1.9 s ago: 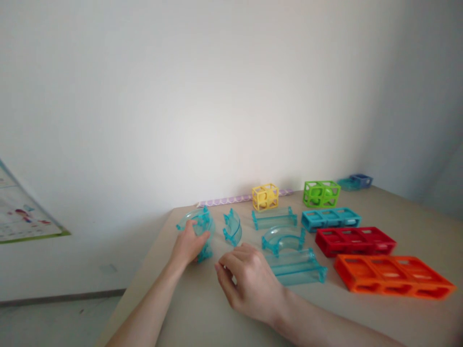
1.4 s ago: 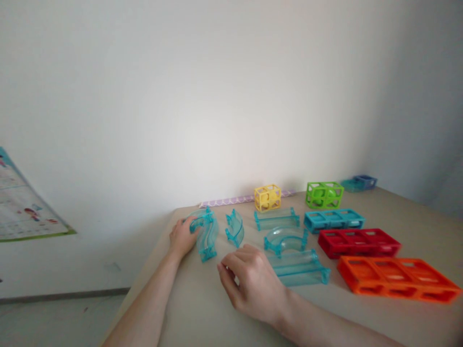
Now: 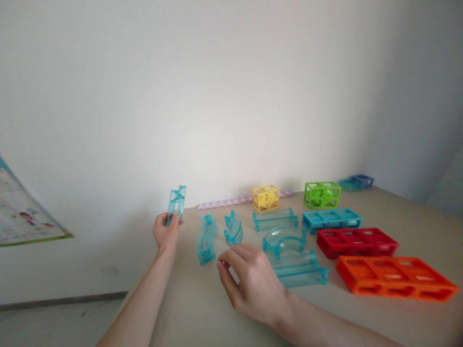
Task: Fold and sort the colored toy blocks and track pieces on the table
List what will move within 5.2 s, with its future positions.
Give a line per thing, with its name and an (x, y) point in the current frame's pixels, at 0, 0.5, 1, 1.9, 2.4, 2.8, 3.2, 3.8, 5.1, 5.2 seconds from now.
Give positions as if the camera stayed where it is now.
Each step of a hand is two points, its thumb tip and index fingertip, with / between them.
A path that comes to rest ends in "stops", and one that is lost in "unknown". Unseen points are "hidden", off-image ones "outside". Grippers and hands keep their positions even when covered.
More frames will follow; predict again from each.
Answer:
curved translucent teal track piece: (176, 204) (232, 241) (223, 253) (178, 219) (180, 232) stops
purple and white snake twist puzzle: (242, 200) (242, 200) (242, 200) (242, 200) (242, 200) (242, 200) (242, 200) (242, 200) (223, 184) (218, 168)
left hand: (178, 214)/(174, 214) (225, 250)/(227, 249) (219, 241)/(222, 258) (181, 223)/(178, 229) (215, 239)/(219, 229) (226, 250)/(232, 235) (226, 240)/(232, 233) (225, 244)/(230, 233) (206, 232)/(211, 229) (206, 231)/(211, 226)
right hand: (224, 265)/(221, 270) (235, 247)/(238, 220) (235, 241)/(235, 227) (231, 250)/(226, 234) (219, 291)/(221, 295) (218, 300)/(221, 303) (218, 301)/(218, 302) (217, 301)/(216, 302) (214, 187)/(214, 180) (212, 173)/(214, 169)

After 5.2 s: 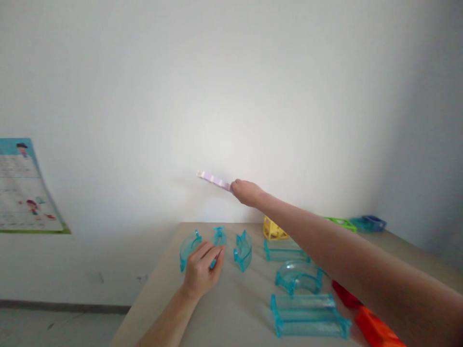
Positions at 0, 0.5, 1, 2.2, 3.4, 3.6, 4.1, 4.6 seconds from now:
purple and white snake twist puzzle: (237, 189) (326, 222) (331, 237) (302, 251) (356, 262) (356, 257) (347, 296) (356, 285)
left hand: (221, 254)/(227, 249) (231, 258)/(232, 247) (250, 274)/(255, 272) (251, 276)/(261, 317) (258, 275)/(264, 284) (260, 276)/(262, 285) (258, 286)/(262, 289) (257, 297)/(271, 289)
right hand: (233, 193)/(233, 190) (334, 220)/(330, 217) (273, 260)/(279, 250) (278, 288)/(268, 267) (268, 270)/(267, 280) (266, 271)/(267, 281) (267, 286)/(270, 295) (277, 290)/(283, 308)

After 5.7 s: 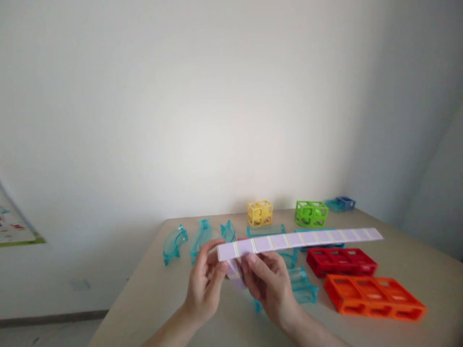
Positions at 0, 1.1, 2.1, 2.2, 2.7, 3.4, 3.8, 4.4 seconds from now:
purple and white snake twist puzzle: (284, 241) (265, 289) (246, 297) (248, 298) (252, 294) (275, 273) (281, 261) (284, 259)
left hand: (226, 263)/(222, 245) (224, 251)/(224, 254) (224, 261)/(225, 255) (224, 261)/(226, 253) (221, 263)/(223, 250) (212, 266)/(218, 252) (223, 260)/(223, 251) (228, 259)/(225, 250)
right hand: (249, 255)/(245, 269) (233, 272)/(235, 261) (227, 294)/(238, 279) (228, 294)/(238, 280) (226, 295)/(237, 280) (237, 276)/(236, 269) (241, 256)/(245, 265) (246, 246)/(250, 267)

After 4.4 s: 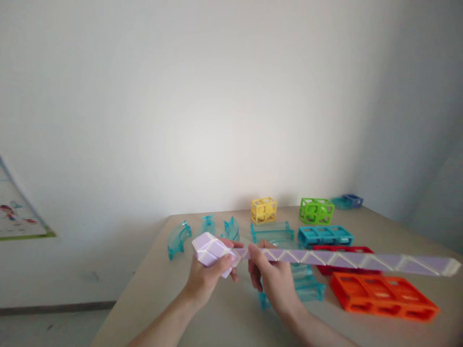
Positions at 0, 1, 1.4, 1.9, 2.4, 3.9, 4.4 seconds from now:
purple and white snake twist puzzle: (289, 256) (284, 279) (287, 253) (271, 241) (213, 275) (212, 281) (214, 280)
left hand: (232, 255)/(229, 246) (229, 247)/(230, 243) (239, 263)/(239, 258) (232, 254)/(241, 253) (211, 228)/(217, 240) (226, 244)/(225, 279) (224, 242)/(227, 274)
right hand: (250, 243)/(254, 264) (246, 260)/(245, 272) (247, 251)/(250, 266) (247, 240)/(247, 264) (246, 254)/(239, 245) (233, 262)/(235, 268) (235, 257)/(234, 267)

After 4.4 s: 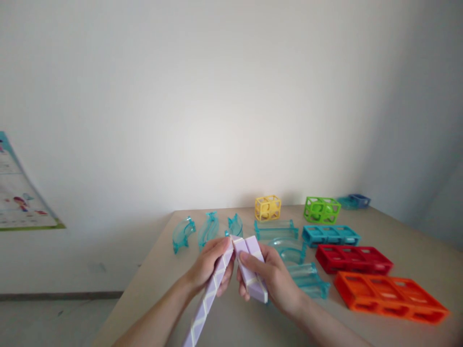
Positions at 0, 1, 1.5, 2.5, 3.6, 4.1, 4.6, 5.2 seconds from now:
purple and white snake twist puzzle: (219, 273) (244, 190) (238, 185) (253, 217) (243, 214) (246, 217) (248, 218) (261, 217)
left hand: (230, 236)/(231, 268) (240, 175)/(236, 191) (234, 175)/(233, 192) (266, 200)/(276, 209) (254, 198)/(262, 205) (259, 200)/(270, 209) (258, 203)/(264, 211) (255, 197)/(268, 222)
right hand: (241, 251)/(239, 261) (245, 194)/(248, 197) (245, 190)/(241, 185) (266, 174)/(255, 162) (271, 174)/(264, 174) (288, 166)/(282, 176) (290, 168)/(282, 177) (291, 172)/(285, 174)

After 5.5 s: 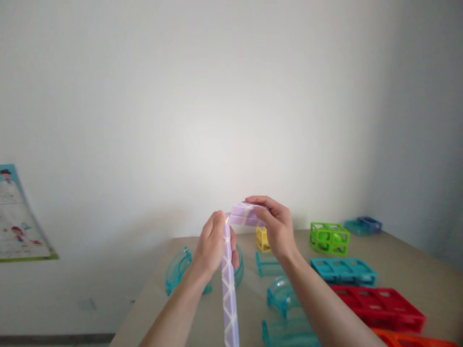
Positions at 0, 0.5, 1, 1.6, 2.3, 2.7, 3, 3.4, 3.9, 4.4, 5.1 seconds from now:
purple and white snake twist puzzle: (228, 252) (220, 251) (225, 237) (232, 289) (230, 303) (229, 292) (230, 295) (231, 300) (230, 294) (233, 290) (243, 309)
left hand: (226, 211)/(235, 242) (224, 214)/(235, 227) (234, 219)/(235, 230) (223, 290)/(230, 275) (228, 311)/(225, 313) (216, 297)/(222, 288) (219, 295)/(224, 297) (221, 298)/(226, 305) (219, 299)/(224, 287) (225, 301)/(225, 302) (241, 282)/(243, 299)
right hand: (255, 209)/(248, 205) (234, 238)/(240, 249) (236, 219)/(238, 226) (241, 282)/(230, 297) (235, 299)/(231, 297) (233, 306)/(229, 295) (230, 310)/(228, 298) (231, 314)/(231, 299) (231, 305)/(225, 292) (236, 287)/(235, 300) (256, 270)/(252, 294)

